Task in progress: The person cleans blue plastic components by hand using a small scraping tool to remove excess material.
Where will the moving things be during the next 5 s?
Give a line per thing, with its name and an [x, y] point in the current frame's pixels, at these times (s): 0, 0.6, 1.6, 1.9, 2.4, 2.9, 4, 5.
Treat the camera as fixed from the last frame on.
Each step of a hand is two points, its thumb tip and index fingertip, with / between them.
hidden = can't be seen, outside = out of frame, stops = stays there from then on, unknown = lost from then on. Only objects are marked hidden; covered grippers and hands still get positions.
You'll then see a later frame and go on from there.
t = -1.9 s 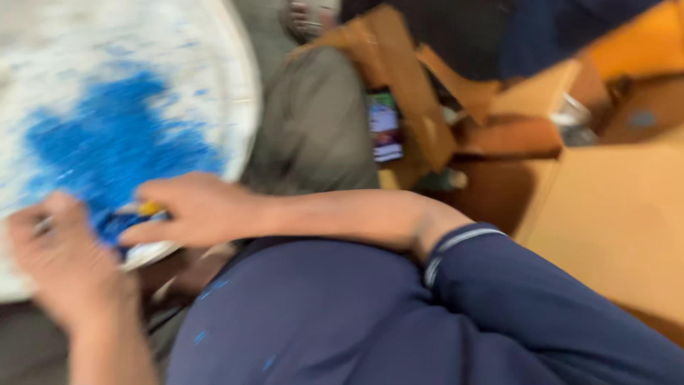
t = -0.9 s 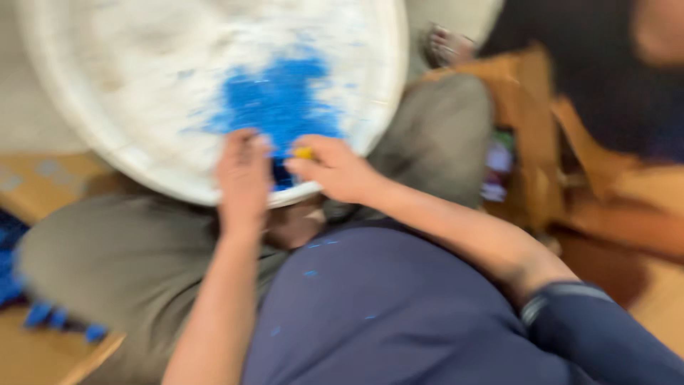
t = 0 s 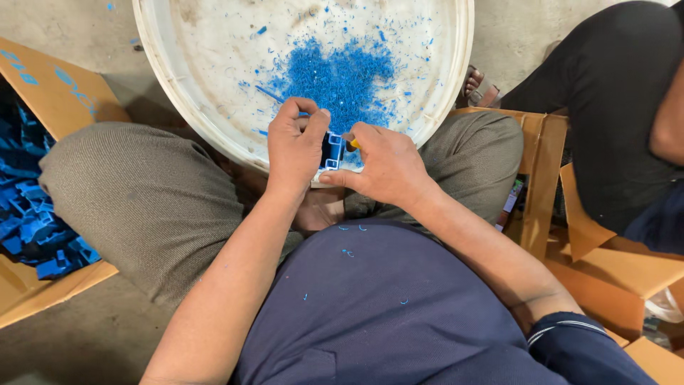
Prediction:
blue plastic component: [332, 151] [335, 147] [304, 131] [296, 127] [335, 144] [336, 142] [338, 132] [337, 128]
yellow utility knife: [354, 143] [364, 165] [365, 141] [362, 128] [368, 130] [362, 133] [362, 133] [371, 131]
left hand: [325, 113]/[320, 118] [321, 111]/[316, 114] [304, 106]/[316, 102] [290, 91]/[301, 103] [322, 105]/[331, 119] [326, 102]/[326, 123] [320, 107]/[321, 128] [332, 106]/[319, 118]
right hand: [325, 181]/[352, 142] [328, 176]/[359, 168] [347, 156]/[354, 124] [340, 140]/[347, 113] [336, 162]/[365, 135] [332, 158]/[361, 136] [337, 154]/[361, 133] [343, 149]/[364, 133]

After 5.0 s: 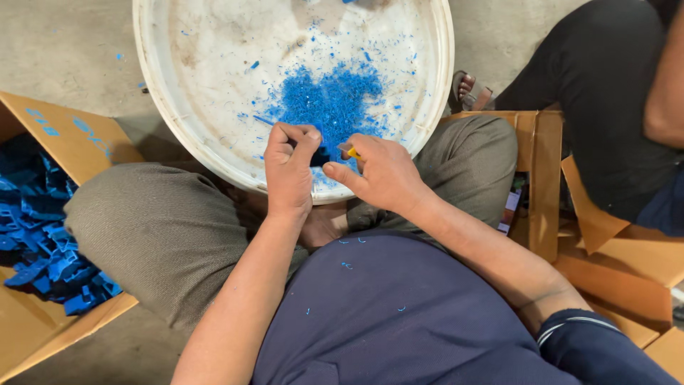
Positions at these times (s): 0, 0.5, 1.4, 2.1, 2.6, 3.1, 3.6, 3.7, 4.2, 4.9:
blue plastic component: [321, 153] [324, 147] [326, 165] [327, 170] [326, 169] [325, 168] [325, 170] [324, 172] [321, 170] [311, 154]
yellow utility knife: [353, 153] [347, 160] [350, 153] [344, 160] [343, 166] [343, 166] [341, 163] [340, 167] [340, 169] [346, 168]
left hand: [313, 133]/[303, 145] [321, 149]/[307, 143] [314, 131]/[317, 147] [325, 133]/[321, 154] [325, 134]/[319, 154] [322, 133]/[317, 154] [318, 134]/[316, 155] [318, 133]/[316, 156] [315, 132]/[314, 153] [285, 124]/[290, 138]
right hand: [327, 173]/[347, 155] [323, 174]/[351, 165] [321, 203]/[343, 153] [320, 205]/[346, 162] [318, 201]/[346, 167] [319, 200]/[348, 167] [319, 202]/[341, 165] [320, 208]/[341, 167] [315, 206]/[339, 169] [319, 186]/[347, 175]

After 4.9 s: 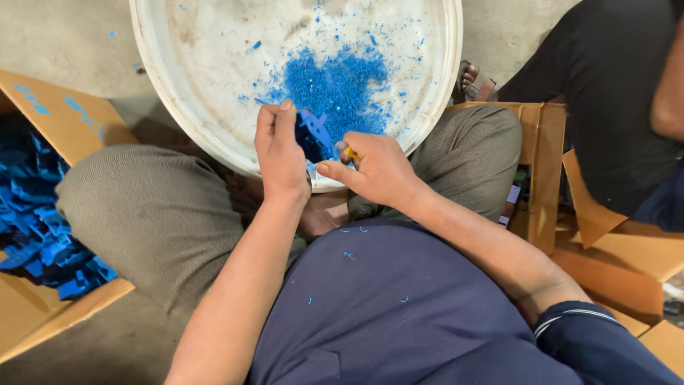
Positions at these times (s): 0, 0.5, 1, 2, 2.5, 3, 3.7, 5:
blue plastic component: [313, 137] [316, 136] [316, 134] [310, 112] [323, 123] [318, 137] [325, 147] [318, 142]
yellow utility knife: [349, 153] [350, 145] [349, 150] [354, 124] [361, 128] [363, 138] [358, 147] [354, 151]
left hand: [287, 104]/[292, 120] [290, 110]/[294, 115] [294, 113]/[299, 115] [333, 117]/[305, 102] [347, 137]/[317, 118] [325, 120]/[312, 122] [333, 122]/[318, 129] [337, 128]/[320, 137]
right hand: [321, 170]/[350, 160] [324, 162]/[348, 149] [325, 157]/[348, 152] [335, 136]/[347, 123] [340, 141]/[345, 137] [337, 167]/[357, 136] [331, 172]/[356, 149] [331, 175]/[361, 156]

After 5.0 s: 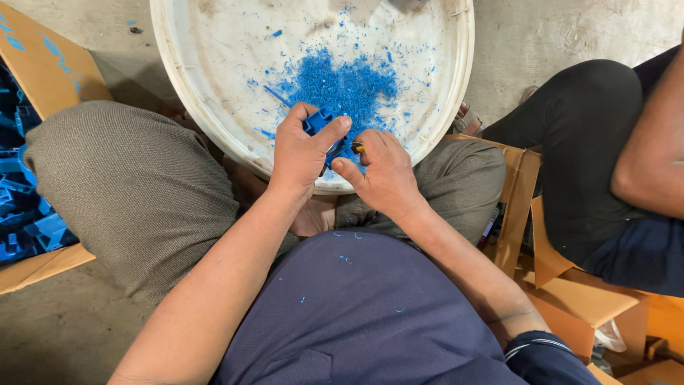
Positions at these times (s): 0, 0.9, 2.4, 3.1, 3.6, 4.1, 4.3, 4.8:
blue plastic component: [324, 130] [326, 136] [333, 158] [324, 137] [319, 130] [310, 135] [305, 133] [334, 156]
yellow utility knife: [358, 148] [359, 149] [363, 159] [354, 157] [359, 130] [357, 128] [363, 127] [361, 151]
left hand: [347, 121]/[326, 127] [346, 125]/[326, 125] [346, 125]/[336, 140] [339, 114]/[328, 110] [329, 104]/[329, 100] [313, 103]/[312, 104] [315, 107]/[310, 99] [339, 113]/[337, 120]
right hand: [332, 166]/[362, 155] [329, 176]/[356, 150] [352, 165]/[348, 162] [335, 169]/[349, 158] [347, 138]/[355, 137] [358, 131]/[350, 119] [348, 136]/[342, 112] [328, 187]/[355, 148]

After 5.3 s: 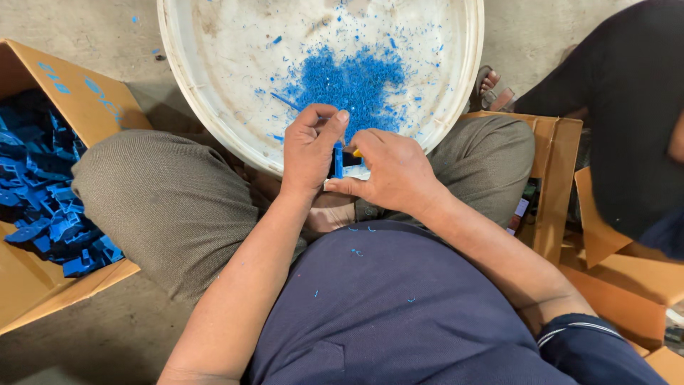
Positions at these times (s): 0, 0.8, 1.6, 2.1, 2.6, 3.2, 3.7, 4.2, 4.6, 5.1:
blue plastic component: [341, 158] [339, 154] [339, 153] [336, 148] [343, 154] [351, 147] [352, 146] [349, 140] [346, 138] [302, 109]
yellow utility knife: [357, 153] [362, 154] [374, 144] [370, 149] [373, 142] [379, 145] [378, 146] [380, 144] [374, 129] [357, 114]
left hand: [343, 117]/[341, 119] [330, 107]/[333, 119] [328, 111]/[337, 135] [319, 108]/[328, 136] [335, 112]/[337, 140] [325, 117]/[345, 134] [324, 120]/[346, 133] [320, 115]/[342, 127] [330, 125]/[328, 114] [303, 113]/[297, 95]
right hand: [330, 189]/[353, 152] [335, 184]/[354, 156] [360, 141]/[357, 146] [345, 169]/[352, 134] [356, 138]/[363, 138] [367, 120]/[365, 129] [369, 118]/[367, 130] [370, 120]/[364, 127] [354, 135]/[366, 126] [347, 133]/[344, 107]

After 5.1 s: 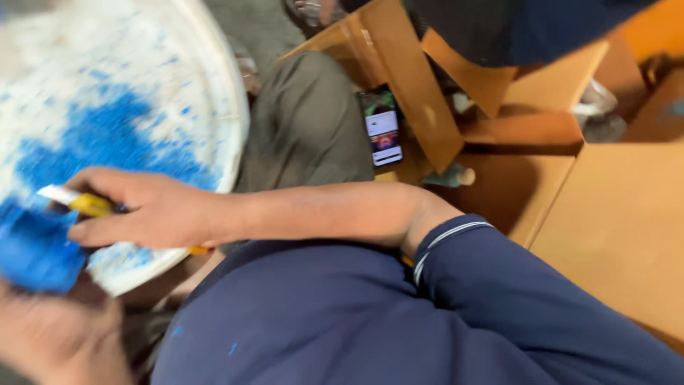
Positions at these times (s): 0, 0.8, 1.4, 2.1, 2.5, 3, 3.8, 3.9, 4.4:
blue plastic component: [39, 246] [69, 265] [75, 256] [72, 262] [73, 263] [77, 261] [66, 260] [67, 261] [74, 264]
yellow utility knife: [92, 204] [150, 232] [121, 248] [127, 259] [110, 248] [114, 264] [108, 242] [122, 253] [116, 267]
left hand: [32, 255]/[26, 235] [33, 267]/[18, 280] [34, 252]/[36, 267] [24, 257]/[37, 270] [25, 259]/[36, 269] [28, 256]/[41, 267] [17, 261]/[33, 273] [12, 262]/[31, 272] [26, 259]/[40, 268]
right hand: [91, 235]/[78, 206] [159, 232]/[144, 226] [146, 250]/[136, 240] [148, 263]/[120, 255] [134, 250]/[111, 241] [149, 266]/[114, 260] [134, 248]/[104, 233] [144, 257]/[118, 246] [148, 268]/[115, 260]

